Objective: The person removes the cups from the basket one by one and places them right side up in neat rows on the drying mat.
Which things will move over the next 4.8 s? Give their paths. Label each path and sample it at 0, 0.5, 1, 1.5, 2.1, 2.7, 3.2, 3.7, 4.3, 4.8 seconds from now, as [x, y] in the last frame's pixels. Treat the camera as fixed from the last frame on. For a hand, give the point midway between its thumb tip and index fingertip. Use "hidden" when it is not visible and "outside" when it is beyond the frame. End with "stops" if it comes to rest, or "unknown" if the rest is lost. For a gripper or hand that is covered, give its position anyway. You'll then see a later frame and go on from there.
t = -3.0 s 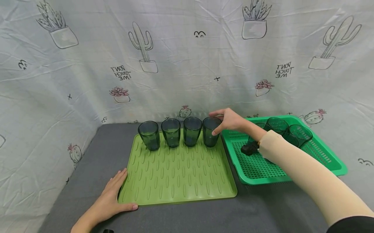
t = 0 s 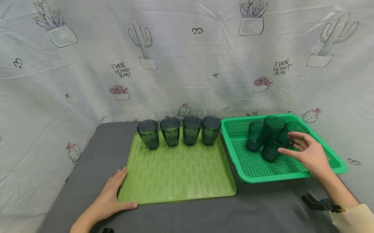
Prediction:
dark green glass cup: [276, 147] [277, 147] [278, 148] [278, 148] [279, 149] [286, 134] [273, 132] [247, 126] [209, 138] [174, 154]
right hand: [286, 141] [283, 142] [282, 142] [282, 141] [282, 143] [291, 129] [273, 128] [248, 124] [208, 135] [171, 151]

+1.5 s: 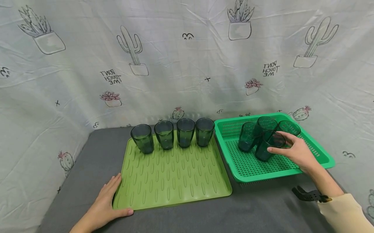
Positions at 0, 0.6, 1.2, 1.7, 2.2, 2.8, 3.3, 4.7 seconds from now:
dark green glass cup: [270, 146] [271, 148] [277, 133] [264, 132] [239, 127] [203, 140] [169, 157] [139, 169]
right hand: [274, 140] [274, 141] [281, 128] [264, 128] [240, 125] [202, 137] [166, 155] [135, 165]

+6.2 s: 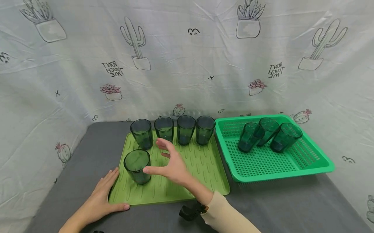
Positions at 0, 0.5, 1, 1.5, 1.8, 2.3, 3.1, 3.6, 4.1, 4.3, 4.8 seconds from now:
dark green glass cup: [285, 137] [285, 137] [285, 137] [285, 137] [285, 137] [285, 137] [287, 142] [288, 145] [300, 141] [303, 139] [294, 138]
right hand: [149, 153] [198, 139] [283, 129] [307, 129] [305, 132] [303, 132] [294, 134] [294, 134] [308, 128] [313, 126] [302, 126]

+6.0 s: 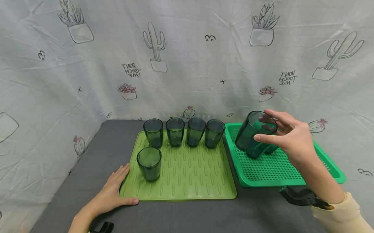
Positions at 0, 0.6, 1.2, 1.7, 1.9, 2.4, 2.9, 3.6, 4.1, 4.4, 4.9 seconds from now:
dark green glass cup: [255, 131] [230, 132] [196, 142] [177, 157] stops
right hand: [261, 124] [234, 125] [195, 135] [175, 151] [173, 151] [174, 152] [175, 153] [237, 136] [274, 125] [279, 124] [282, 125]

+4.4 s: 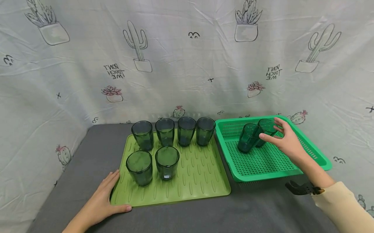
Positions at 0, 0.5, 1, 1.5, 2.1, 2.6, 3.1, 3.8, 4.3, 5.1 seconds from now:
dark green glass cup: [266, 130] [266, 130] [266, 130] [266, 130] [268, 133] [269, 137] [275, 128] [274, 119] [242, 129] [194, 160]
right hand: [270, 125] [274, 125] [274, 122] [270, 125] [269, 129] [271, 132] [278, 124] [280, 114] [248, 125] [191, 156]

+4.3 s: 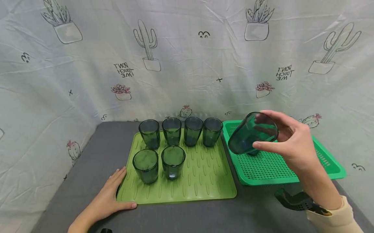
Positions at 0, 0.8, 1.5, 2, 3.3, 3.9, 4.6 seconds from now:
dark green glass cup: [252, 133] [201, 162] [197, 159] stops
dark green glass cup: [253, 153] [253, 153] [253, 153] [253, 153] [253, 153] [253, 153] [254, 140]
right hand: [258, 129] [198, 158] [193, 155] [193, 154] [258, 121] [260, 126] [261, 136]

